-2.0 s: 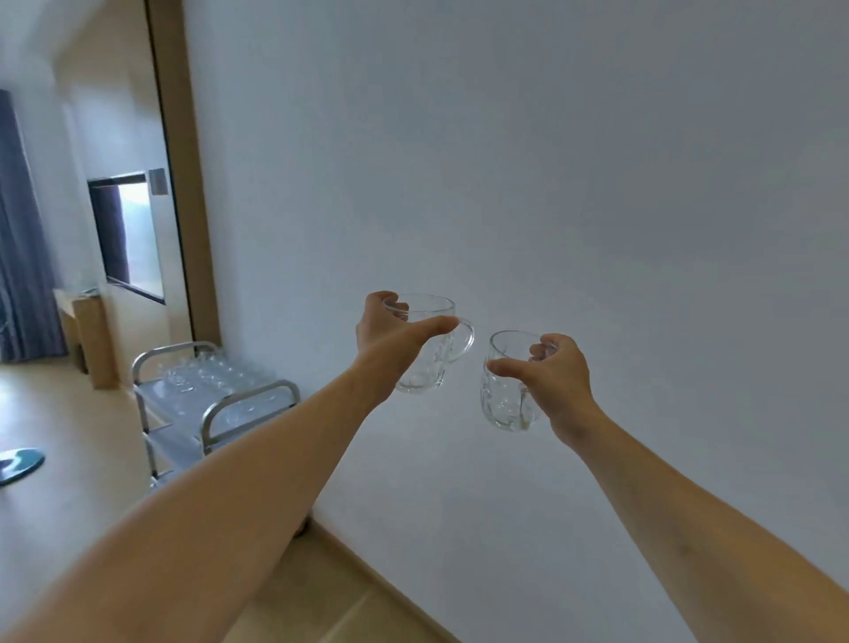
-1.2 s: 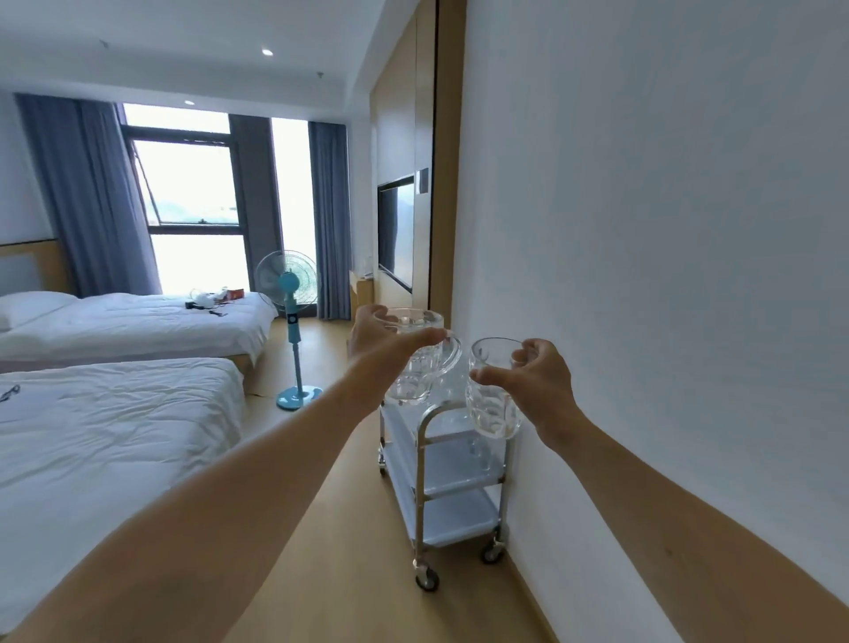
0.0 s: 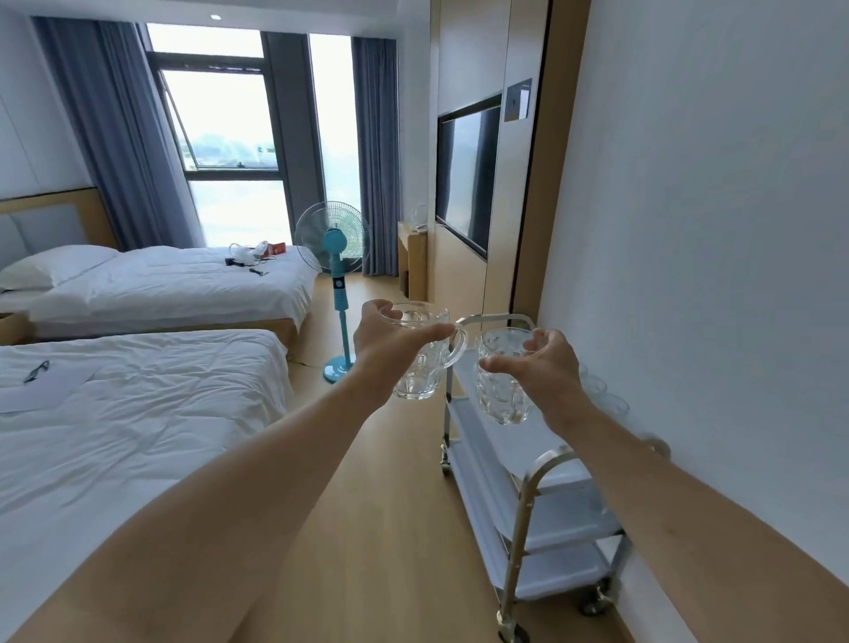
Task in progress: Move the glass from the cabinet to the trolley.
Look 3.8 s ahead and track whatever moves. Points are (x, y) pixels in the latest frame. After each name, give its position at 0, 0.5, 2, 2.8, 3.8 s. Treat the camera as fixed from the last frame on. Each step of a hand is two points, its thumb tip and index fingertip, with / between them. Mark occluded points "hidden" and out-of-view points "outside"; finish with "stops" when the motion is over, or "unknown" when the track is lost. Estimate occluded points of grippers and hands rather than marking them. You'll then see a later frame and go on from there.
clear glass mug: (419, 351) (397, 345) (457, 334) (489, 357) (510, 359)
clear glass mug: (505, 377) (466, 354) (483, 351) (510, 375) (519, 372)
left hand: (455, 327)/(396, 304) (419, 319)/(382, 306) (459, 346)/(459, 325) (476, 371)/(506, 359) (504, 363)/(529, 365)
right hand: (479, 360)/(529, 330) (445, 342)/(489, 322) (474, 356)/(504, 358) (497, 381)/(533, 384) (504, 379)/(540, 383)

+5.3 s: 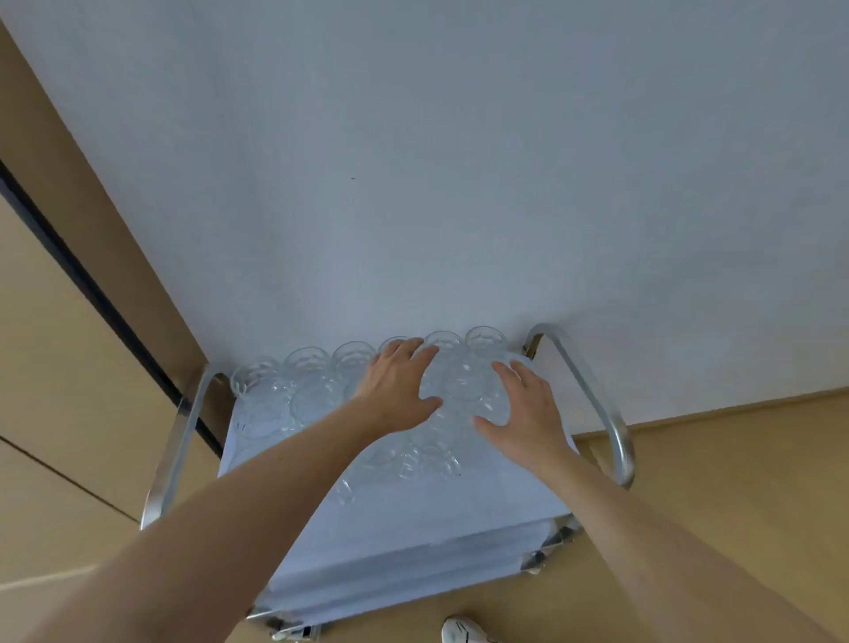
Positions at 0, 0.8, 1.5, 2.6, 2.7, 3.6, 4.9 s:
left hand: (441, 396)/(432, 341) outside outside outside outside outside outside
right hand: (474, 413)/(497, 360) outside outside outside outside outside outside

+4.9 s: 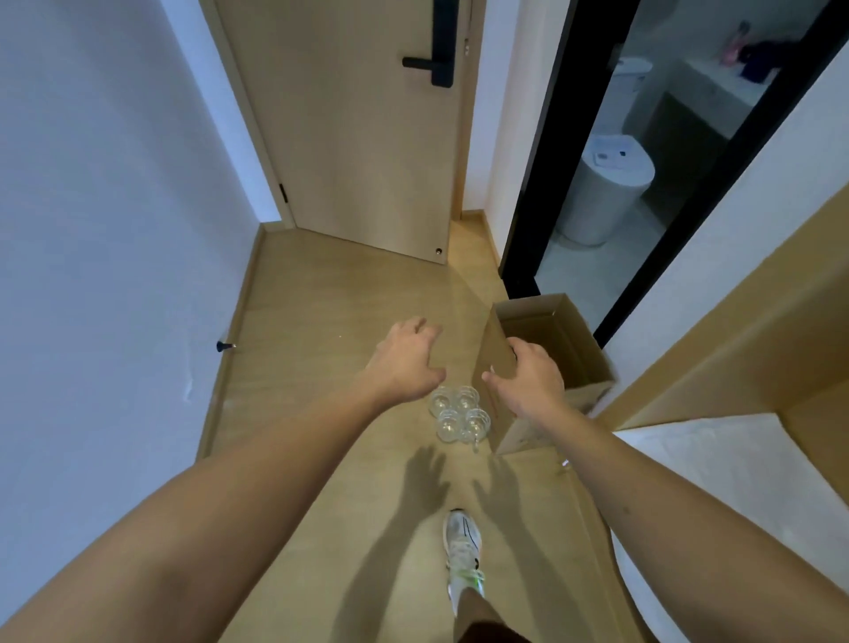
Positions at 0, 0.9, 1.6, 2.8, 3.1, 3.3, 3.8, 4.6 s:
clear glass mug: (442, 402) (442, 402) (442, 400) (428, 397) (421, 368) (419, 334) (404, 176) outside
clear glass mug: (450, 426) (450, 426) (446, 426) (444, 420) (440, 393) (443, 360) (433, 204) outside
left hand: (444, 371)/(435, 324) (441, 381)/(431, 361) (434, 410)/(436, 382) (421, 403)/(424, 379) (417, 373)/(416, 344) (413, 339)/(411, 309) (406, 184)/(393, 148) outside
right hand: (480, 371)/(505, 342) (461, 394)/(476, 382) (439, 426)/(454, 406) (433, 420)/(452, 397) (430, 390)/(452, 367) (431, 356)/(455, 331) (420, 206)/(444, 178) outside

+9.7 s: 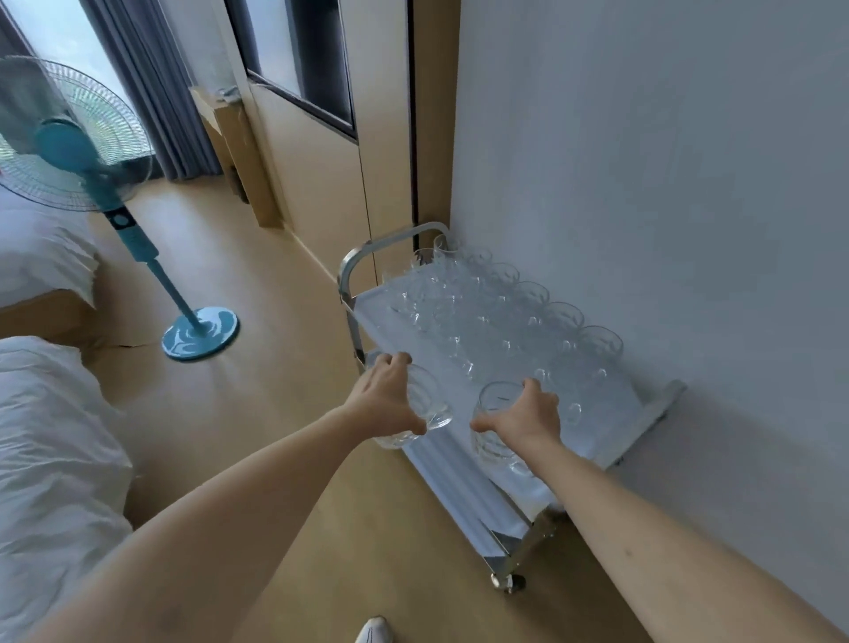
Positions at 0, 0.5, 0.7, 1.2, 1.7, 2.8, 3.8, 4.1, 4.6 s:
clear glass mug: (411, 406) (442, 383) (459, 387) (494, 380) (514, 375) (507, 364) (464, 346) hidden hidden
clear glass mug: (500, 422) (511, 421) (519, 424) (539, 408) (546, 408) (537, 396) (493, 367) hidden hidden
left hand: (429, 431)/(407, 359) (433, 417)/(458, 354) (445, 420)/(480, 364) (471, 397)/(512, 368) (493, 377)/(535, 372) (491, 387)/(539, 357) (587, 375)/(658, 323) (691, 483)/(833, 429) unknown
right hand: (467, 424)/(523, 385) (479, 417)/(548, 406) (488, 419)/(557, 415) (508, 409)/(570, 403) (510, 405)/(575, 404) (503, 398)/(577, 398) (605, 396)/(704, 411) (710, 536)/outside unknown

